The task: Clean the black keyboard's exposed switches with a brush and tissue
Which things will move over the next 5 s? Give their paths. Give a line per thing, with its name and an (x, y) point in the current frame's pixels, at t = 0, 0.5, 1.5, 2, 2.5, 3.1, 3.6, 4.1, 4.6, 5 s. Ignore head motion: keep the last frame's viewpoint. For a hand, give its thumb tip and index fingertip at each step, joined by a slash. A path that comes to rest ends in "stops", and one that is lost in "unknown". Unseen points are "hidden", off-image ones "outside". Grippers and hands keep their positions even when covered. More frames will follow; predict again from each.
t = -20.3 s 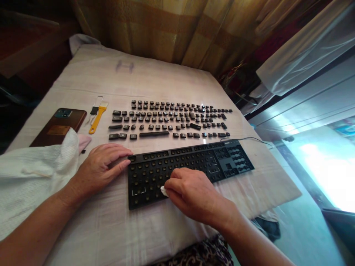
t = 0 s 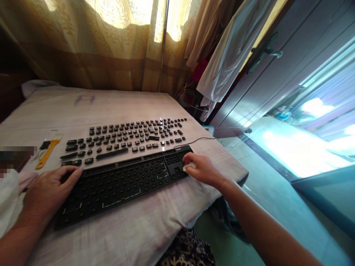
small crumpled white tissue: (187, 167) (179, 174) (187, 171) (160, 182) (121, 194) outside outside outside outside (19, 223)
left hand: (80, 170)/(77, 171) (80, 170)/(77, 171) (63, 174)/(69, 173) (150, 188)/(148, 170) (103, 191)/(111, 187) outside outside outside outside outside
right hand: (189, 168)/(182, 163) (183, 174)/(176, 174) (188, 169)/(187, 163) (158, 183)/(160, 174) (131, 189)/(131, 180) (161, 180)/(159, 175) (166, 180)/(164, 175) (169, 175)/(167, 171) (166, 176)/(164, 171) (166, 179)/(164, 173)

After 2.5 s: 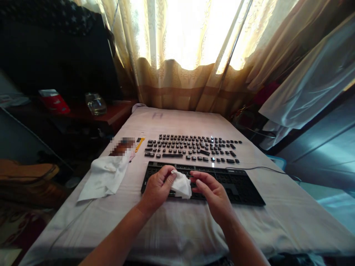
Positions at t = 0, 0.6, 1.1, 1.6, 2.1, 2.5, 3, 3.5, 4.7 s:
small crumpled white tissue: (181, 184) (115, 167) (123, 159) (118, 162) (118, 168) (127, 176) stops
left hand: (175, 174)/(176, 175) (115, 162)/(117, 164) (123, 161)/(123, 156) (122, 166)/(118, 164) (113, 168)/(115, 167) (112, 167)/(108, 166) (106, 175)/(103, 170) (106, 175)/(103, 169) (179, 170)/(177, 170)
right hand: (195, 180)/(192, 176) (215, 186)/(212, 182) (220, 189)/(217, 184) (222, 187)/(219, 183) (219, 187)/(216, 182) (219, 188)/(216, 183) (220, 190)/(217, 184) (220, 192)/(217, 185) (181, 167)/(178, 168)

